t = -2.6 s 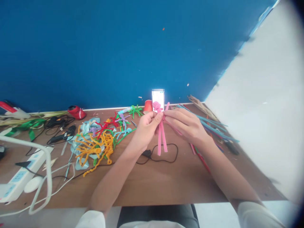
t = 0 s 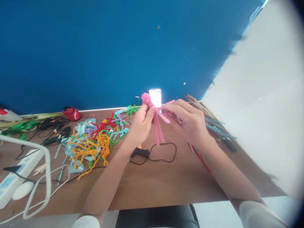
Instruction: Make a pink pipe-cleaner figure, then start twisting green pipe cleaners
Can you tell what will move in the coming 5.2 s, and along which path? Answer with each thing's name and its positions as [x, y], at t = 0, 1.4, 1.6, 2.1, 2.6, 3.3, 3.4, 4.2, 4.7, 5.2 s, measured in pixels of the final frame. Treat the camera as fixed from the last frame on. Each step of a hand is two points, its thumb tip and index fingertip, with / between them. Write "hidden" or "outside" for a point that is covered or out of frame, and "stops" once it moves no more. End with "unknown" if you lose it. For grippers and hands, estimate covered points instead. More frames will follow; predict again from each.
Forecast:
pink pipe-cleaner figure: [153, 111] [150, 112] [151, 113] [156, 115] [153, 113] [166, 120] [159, 113] [159, 114] [154, 113] [161, 120]
left hand: [158, 106]/[158, 110] [158, 108]/[155, 115] [160, 111]/[157, 116] [160, 115]/[158, 120] [159, 109]/[157, 115] [160, 117]/[161, 120] [158, 114]/[158, 118] [161, 117]/[160, 120] [159, 113]/[157, 117] [163, 120]/[164, 122]
right hand: [166, 115]/[160, 110] [168, 110]/[171, 97] [164, 116]/[161, 109] [162, 114]/[169, 124] [167, 110]/[165, 107] [162, 113]/[169, 122] [163, 111]/[165, 119] [165, 118]/[167, 123] [167, 112]/[168, 108] [167, 121]/[169, 128]

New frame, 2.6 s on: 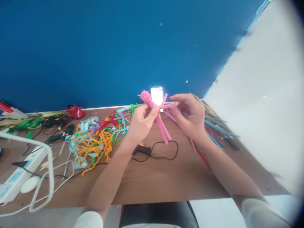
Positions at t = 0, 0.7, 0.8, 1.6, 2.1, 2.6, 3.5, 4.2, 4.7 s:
pink pipe-cleaner figure: [155, 110] [169, 117] [162, 110] [161, 112] [156, 110] [163, 117] [158, 110] [157, 113] [164, 120]
left hand: [161, 107]/[159, 113] [162, 114]/[163, 117] [160, 112]/[161, 115] [163, 114]/[162, 117] [161, 110]/[159, 114] [165, 118]/[166, 119] [166, 112]/[161, 116] [166, 112]/[162, 120] [169, 119]/[169, 123]
right hand: [169, 107]/[167, 104] [165, 110]/[171, 119] [166, 108]/[167, 117] [168, 115]/[170, 120] [169, 110]/[170, 105] [170, 118]/[171, 125] [168, 115]/[164, 109] [168, 113]/[165, 115] [170, 113]/[178, 122]

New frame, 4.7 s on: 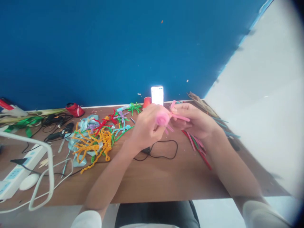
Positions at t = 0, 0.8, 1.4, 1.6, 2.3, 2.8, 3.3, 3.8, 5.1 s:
pink pipe-cleaner figure: [164, 118] [155, 110] [159, 112] [155, 111] [158, 112] [170, 119] [153, 110] [159, 115] [155, 111]
left hand: [169, 118]/[169, 122] [168, 109]/[162, 118] [163, 113]/[163, 119] [164, 109]/[162, 117] [169, 111]/[166, 120] [165, 117]/[165, 120] [163, 105]/[161, 115] [172, 110]/[167, 120] [164, 111]/[163, 117]
right hand: [170, 111]/[178, 120] [168, 111]/[170, 115] [168, 108]/[170, 113] [168, 109]/[167, 105] [168, 113]/[171, 118] [166, 108]/[172, 118] [164, 120]/[165, 109] [169, 112]/[173, 118] [167, 112]/[166, 116]

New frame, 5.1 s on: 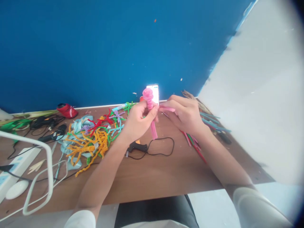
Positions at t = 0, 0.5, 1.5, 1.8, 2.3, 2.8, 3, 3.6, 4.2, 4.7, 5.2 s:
pink pipe-cleaner figure: [151, 107] [149, 107] [156, 104] [144, 104] [150, 106] [148, 105] [147, 105] [148, 107] [144, 106] [149, 106] [143, 105]
left hand: [161, 107]/[159, 113] [158, 105]/[156, 111] [157, 107]/[156, 112] [154, 101]/[152, 109] [159, 106]/[158, 112] [157, 103]/[156, 110] [157, 101]/[155, 109] [159, 107]/[158, 111] [156, 102]/[154, 108] [159, 107]/[158, 112] [156, 102]/[153, 109]
right hand: [163, 108]/[162, 112] [161, 102]/[163, 107] [159, 103]/[168, 115] [164, 103]/[159, 101] [161, 103]/[169, 112] [164, 100]/[165, 103] [163, 105]/[160, 102] [159, 108]/[165, 114] [161, 107]/[159, 105] [161, 108]/[165, 116] [163, 103]/[160, 101]

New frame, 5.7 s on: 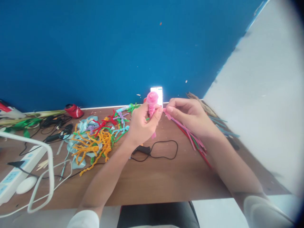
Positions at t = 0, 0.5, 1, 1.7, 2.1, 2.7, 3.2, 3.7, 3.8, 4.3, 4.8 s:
pink pipe-cleaner figure: [152, 108] [148, 108] [148, 109] [146, 109] [150, 114] [147, 112] [146, 112] [146, 110] [144, 110] [145, 110] [141, 109]
left hand: [163, 109]/[162, 114] [165, 108]/[161, 112] [162, 107]/[159, 114] [162, 105]/[157, 112] [162, 114]/[159, 115] [162, 112]/[162, 114] [161, 110]/[159, 114] [163, 105]/[156, 112] [162, 104]/[155, 111] [161, 104]/[153, 112] [156, 102]/[149, 111]
right hand: [166, 109]/[170, 116] [164, 109]/[164, 114] [164, 107]/[168, 116] [163, 111]/[164, 114] [166, 108]/[170, 117] [167, 112]/[166, 112] [169, 107]/[167, 111] [164, 113]/[164, 111] [166, 112]/[164, 112] [162, 113]/[165, 116] [167, 111]/[162, 114]

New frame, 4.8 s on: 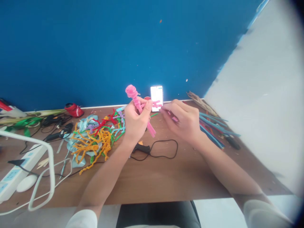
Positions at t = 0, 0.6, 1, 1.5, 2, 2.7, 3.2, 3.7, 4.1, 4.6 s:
pink pipe-cleaner figure: [140, 108] [142, 109] [145, 109] [146, 113] [149, 115] [144, 112] [158, 125] [143, 111] [147, 110] [142, 109]
left hand: [155, 101]/[148, 110] [158, 101]/[152, 110] [161, 105]/[156, 112] [163, 112]/[163, 113] [165, 113]/[163, 112] [163, 104]/[158, 112] [168, 117]/[164, 117] [164, 108]/[158, 111] [164, 110]/[159, 111] [158, 105]/[155, 108]
right hand: [166, 110]/[162, 113] [161, 110]/[159, 105] [165, 105]/[163, 109] [164, 109]/[170, 117] [166, 107]/[170, 115] [166, 112]/[163, 112] [165, 111]/[170, 116] [164, 110]/[162, 108] [163, 109]/[164, 113] [165, 106]/[162, 107]

